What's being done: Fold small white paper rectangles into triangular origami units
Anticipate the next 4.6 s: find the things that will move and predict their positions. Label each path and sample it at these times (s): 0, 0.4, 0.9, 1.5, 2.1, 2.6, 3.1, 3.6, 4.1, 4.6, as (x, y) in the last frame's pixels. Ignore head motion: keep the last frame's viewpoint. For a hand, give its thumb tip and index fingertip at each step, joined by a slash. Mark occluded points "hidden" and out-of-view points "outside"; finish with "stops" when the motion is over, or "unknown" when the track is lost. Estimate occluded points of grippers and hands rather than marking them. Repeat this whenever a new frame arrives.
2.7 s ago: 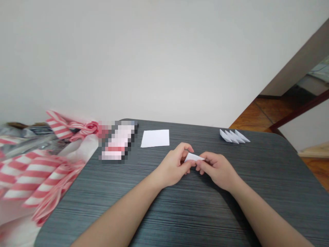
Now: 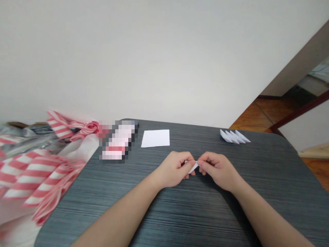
folded white paper piece: (194, 166) (195, 159) (197, 157) (197, 157) (199, 159) (197, 158) (193, 160) (196, 165) (199, 170) (197, 167)
left hand: (195, 163)/(194, 171) (197, 164)/(194, 170) (196, 164)/(194, 171) (195, 160)/(194, 169) (197, 162)/(200, 167) (198, 165)/(199, 162) (198, 166)/(189, 163) (197, 162)/(192, 167) (198, 165)/(194, 171) (195, 162)/(193, 167)
right hand: (199, 163)/(199, 169) (203, 157)/(204, 163) (199, 162)/(200, 168) (200, 158)/(200, 164) (200, 160)/(199, 165) (199, 160)/(197, 161) (199, 161)/(203, 163) (198, 162)/(198, 163) (199, 161)/(201, 167) (197, 164)/(198, 170)

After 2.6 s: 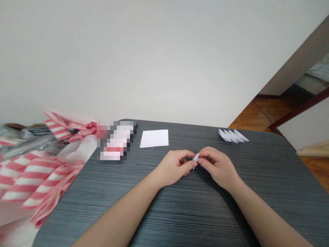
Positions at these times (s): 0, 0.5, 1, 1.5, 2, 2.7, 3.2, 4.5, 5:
folded white paper piece: (196, 157) (192, 159) (195, 164) (198, 169) (196, 166) (197, 162) (198, 159) (195, 156) (195, 159)
left hand: (197, 164)/(198, 161) (197, 166)/(188, 162) (195, 161)/(191, 166) (197, 165)/(193, 170) (194, 161)/(192, 167) (194, 160)/(192, 169) (194, 158)/(191, 167) (190, 155)/(188, 166) (194, 157)/(193, 163)
right hand: (198, 159)/(196, 160) (198, 161)/(202, 162) (197, 161)/(197, 162) (198, 161)/(200, 166) (196, 164)/(197, 170) (197, 163)/(199, 170) (196, 165)/(198, 172) (199, 157)/(201, 168) (197, 160)/(200, 172)

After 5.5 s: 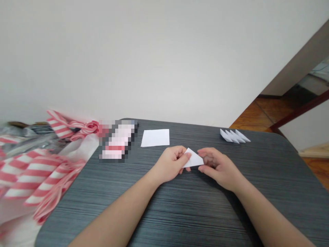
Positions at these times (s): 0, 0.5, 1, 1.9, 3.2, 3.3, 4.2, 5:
folded white paper piece: (193, 158) (192, 160) (194, 162) (195, 161) (199, 159) (199, 159) (198, 157) (197, 156)
left hand: (192, 155)/(189, 162) (192, 156)/(189, 163) (195, 159)/(191, 167) (195, 159)/(194, 167) (195, 160)/(194, 170) (195, 160)/(194, 170) (192, 156)/(189, 169) (192, 157)/(189, 168)
right hand: (199, 168)/(197, 155) (199, 168)/(197, 164) (202, 162)/(200, 165) (199, 161)/(197, 158) (197, 162)/(198, 167) (197, 163)/(197, 167) (199, 159)/(202, 167) (199, 159)/(200, 165)

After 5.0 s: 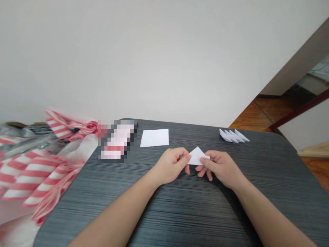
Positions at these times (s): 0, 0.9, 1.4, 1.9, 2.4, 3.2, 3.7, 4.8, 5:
folded white paper piece: (197, 156) (195, 156) (196, 153) (201, 144) (190, 150) (194, 157) (193, 156) (197, 156) (196, 156)
left hand: (191, 157)/(188, 168) (192, 157)/(190, 166) (189, 152)/(187, 162) (188, 148)/(184, 152) (194, 156)/(194, 160) (192, 155)/(190, 159) (190, 152)/(190, 157) (192, 156)/(195, 160) (192, 156)/(194, 161)
right hand: (198, 159)/(200, 165) (200, 157)/(202, 165) (203, 154)/(206, 163) (207, 149)/(207, 155) (194, 167)/(191, 162) (203, 159)/(201, 157) (199, 165)/(195, 160) (198, 162)/(198, 160) (199, 161)/(199, 166)

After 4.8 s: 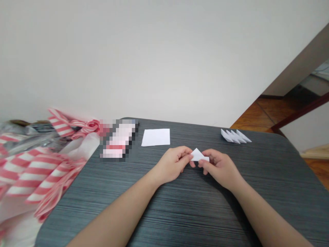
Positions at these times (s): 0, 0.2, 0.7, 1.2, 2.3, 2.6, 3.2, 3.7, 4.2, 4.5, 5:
left hand: (193, 156)/(195, 160) (193, 156)/(195, 161) (193, 157)/(196, 162) (195, 161)/(194, 168) (193, 157)/(191, 167) (192, 156)/(190, 167) (191, 155)/(189, 166) (192, 154)/(189, 165) (196, 161)/(194, 167) (195, 161)/(192, 170) (193, 158)/(191, 168)
right hand: (199, 162)/(199, 160) (200, 161)/(200, 166) (198, 161)/(198, 168) (198, 160)/(199, 168) (199, 161)/(199, 167) (199, 160)/(200, 167) (201, 158)/(204, 167) (202, 157)/(206, 167) (199, 161)/(200, 168) stops

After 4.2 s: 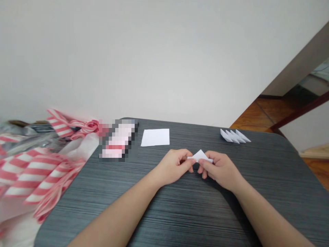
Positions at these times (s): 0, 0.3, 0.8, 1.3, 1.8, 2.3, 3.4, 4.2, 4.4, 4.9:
left hand: (196, 161)/(194, 167) (195, 161)/(192, 170) (193, 158)/(191, 168) (196, 164)/(193, 171) (193, 160)/(189, 171) (193, 157)/(193, 165) (193, 157)/(194, 161) stops
right hand: (198, 161)/(200, 168) (198, 162)/(199, 170) (199, 160)/(201, 169) (196, 163)/(199, 172) (198, 161)/(201, 169) (203, 156)/(199, 161) (204, 157)/(200, 160) (202, 160)/(201, 157) (202, 161)/(201, 163) (202, 160)/(199, 161)

